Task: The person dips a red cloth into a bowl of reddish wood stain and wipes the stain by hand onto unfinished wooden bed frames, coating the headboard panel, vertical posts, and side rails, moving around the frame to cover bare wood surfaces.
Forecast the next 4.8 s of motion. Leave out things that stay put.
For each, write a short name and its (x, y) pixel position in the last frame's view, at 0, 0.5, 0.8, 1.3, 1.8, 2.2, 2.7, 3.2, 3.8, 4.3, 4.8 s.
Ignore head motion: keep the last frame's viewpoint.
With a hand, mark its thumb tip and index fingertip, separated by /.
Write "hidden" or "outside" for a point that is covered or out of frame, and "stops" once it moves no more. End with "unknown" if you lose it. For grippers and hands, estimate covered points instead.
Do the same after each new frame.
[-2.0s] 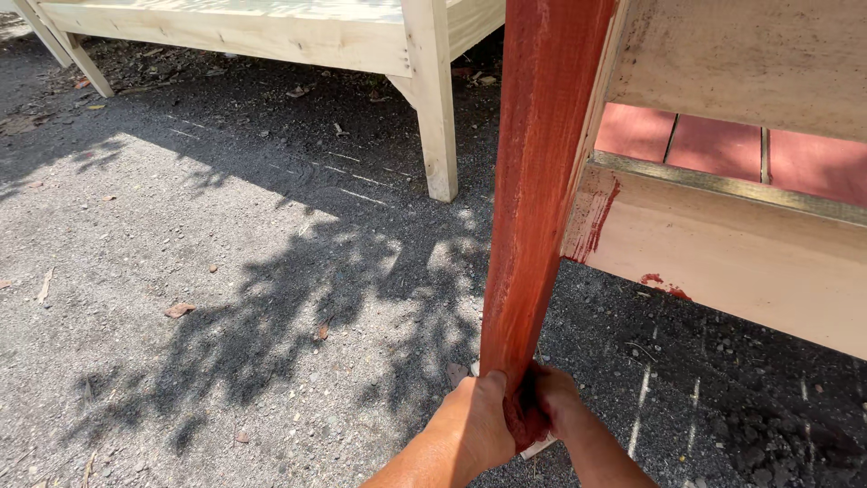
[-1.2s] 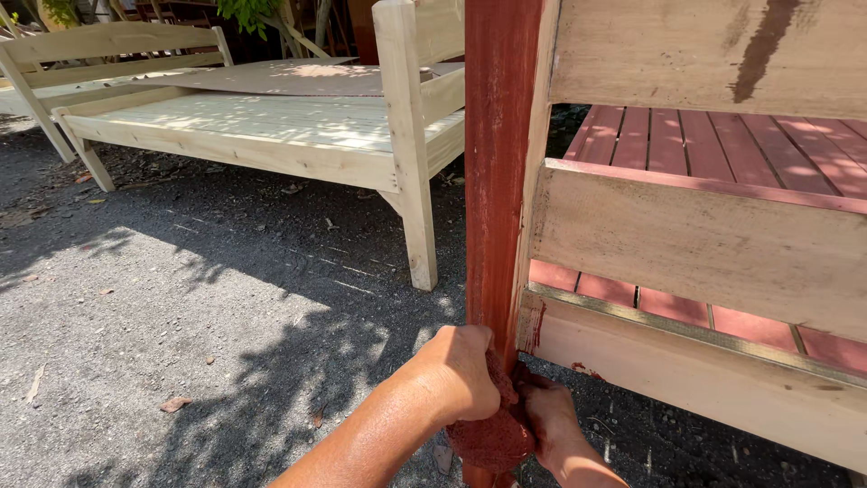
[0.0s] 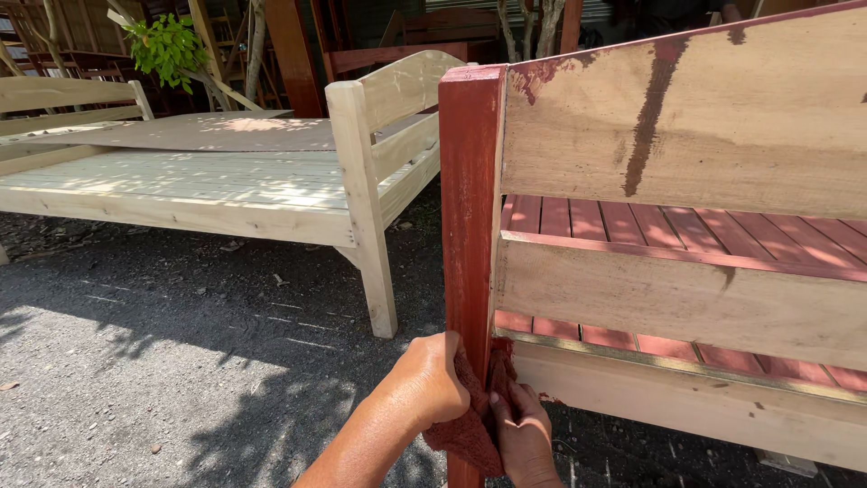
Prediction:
red stain-soaked cloth: (470, 423) (480, 387) (492, 381) (475, 373) (470, 373) (495, 246) (495, 226) (506, 186) (517, 299) (504, 292) (495, 302)
left hand: (463, 384)/(466, 360) (480, 337)/(469, 314) (482, 347)/(472, 325) (461, 337)/(448, 306) (457, 335)/(449, 309) (476, 226)/(461, 194) (481, 217)/(465, 186) (503, 189)/(482, 150) (511, 285)/(496, 254) (489, 279)/(469, 255) (488, 280)/(473, 253)
right hand: (494, 392)/(500, 377) (500, 329)/(492, 336) (514, 319)/(507, 314) (503, 309)/(492, 312) (504, 311)/(501, 306) (519, 164)/(518, 179) (522, 148)/(522, 132) (522, 88)/(525, 78) (531, 218)/(530, 211) (525, 213)/(525, 198) (514, 233)/(500, 217)

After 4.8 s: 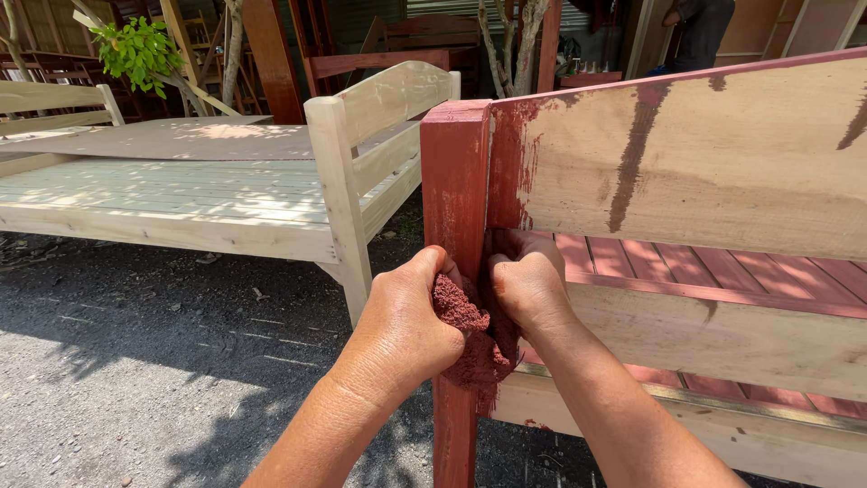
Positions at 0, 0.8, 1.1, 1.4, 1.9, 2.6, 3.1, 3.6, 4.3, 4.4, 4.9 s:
red stain-soaked cloth: (477, 336) (479, 356) (502, 365) (478, 387) (467, 393) (479, 357) (478, 362) (475, 366) (467, 316) (461, 319) (460, 295)
left hand: (469, 318)/(453, 289) (478, 352)/(470, 327) (507, 339)/(499, 303) (474, 357)/(461, 333) (473, 369)/(463, 337) (471, 331)/(466, 303) (469, 328)/(464, 298) (474, 337)/(462, 306) (456, 287)/(437, 263) (451, 288)/(430, 264) (438, 275)/(418, 243)
right hand: (495, 260)/(481, 243) (489, 339)/(490, 293) (477, 361)/(475, 333) (498, 362)/(498, 356) (489, 350)/(498, 342) (492, 294)/(490, 282) (493, 293)/(491, 285) (491, 318)/(488, 295) (497, 245)/(490, 231) (493, 278)/(492, 264) (499, 210)/(500, 193)

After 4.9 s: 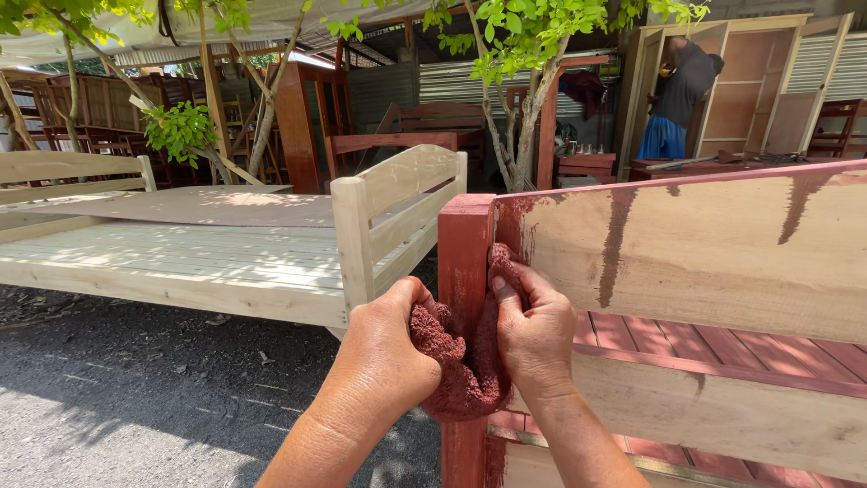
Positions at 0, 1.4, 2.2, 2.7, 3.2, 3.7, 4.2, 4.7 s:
red stain-soaked cloth: (466, 366) (431, 300) (428, 358) (445, 337) (435, 439) outside (454, 464) (504, 384)
left hand: (446, 347)/(428, 316) (408, 314)/(394, 281) (413, 358)/(401, 331) (407, 365)/(399, 331) (413, 439)/(405, 424) outside (443, 416)/(425, 387) (486, 344)/(461, 343)
right hand: (501, 286)/(503, 271) (445, 240)/(431, 218) (448, 339)/(434, 316) (461, 279)/(445, 242) (463, 424)/(443, 394) outside (476, 439)/(461, 409) (552, 408)/(544, 362)

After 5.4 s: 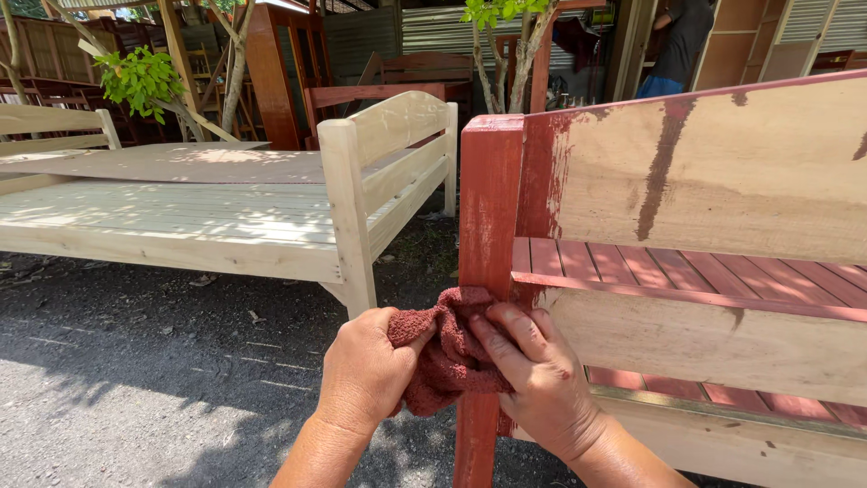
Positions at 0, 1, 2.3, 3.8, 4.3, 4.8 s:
red stain-soaked cloth: (447, 352) outside (551, 147) (459, 239) (519, 226) (760, 189)
left hand: (433, 321)/(412, 327) (413, 472)/(403, 484) (570, 149)/(533, 78) (481, 261)/(452, 233) (545, 223)/(505, 197) (729, 223)/(795, 159)
right hand: (492, 368)/(474, 315) outside outside outside outside outside

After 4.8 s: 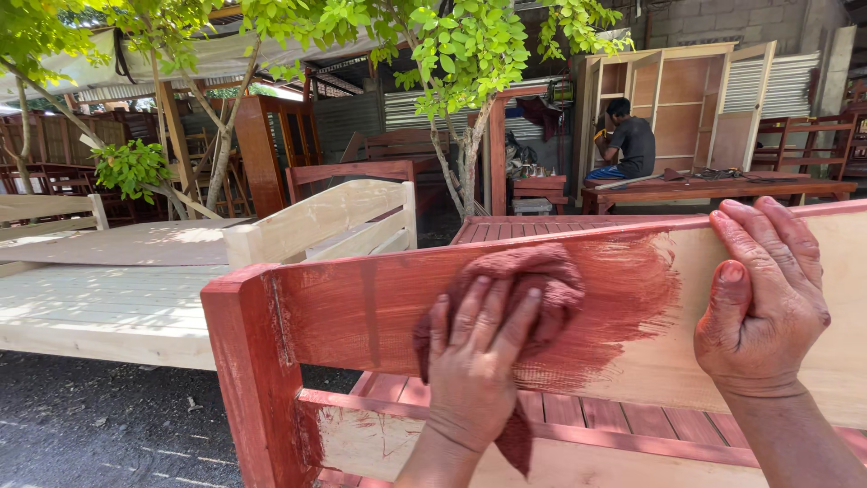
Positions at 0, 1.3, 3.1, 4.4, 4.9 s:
red stain-soaked cloth: (515, 312) (579, 319) (294, 289) outside (600, 309)
left hand: (503, 339)/(528, 290) (551, 362)/(577, 297) (322, 305)/(286, 283) outside (592, 354)/(607, 286)
right hand: (728, 253)/(720, 213) (824, 263)/(799, 216) outside outside outside

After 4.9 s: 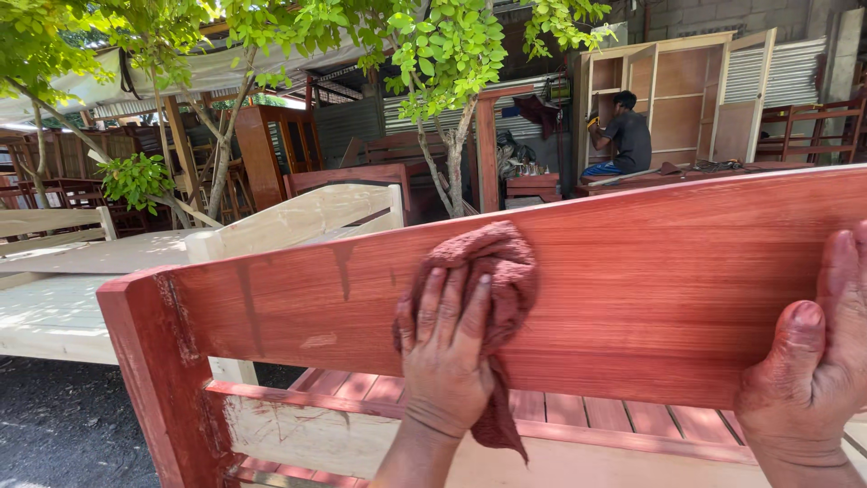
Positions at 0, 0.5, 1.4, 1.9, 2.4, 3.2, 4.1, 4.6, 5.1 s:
red stain-soaked cloth: (481, 298) (203, 310) outside outside outside outside hidden hidden outside
left hand: (478, 341)/(481, 276) (212, 311)/(196, 289) outside outside outside outside unknown

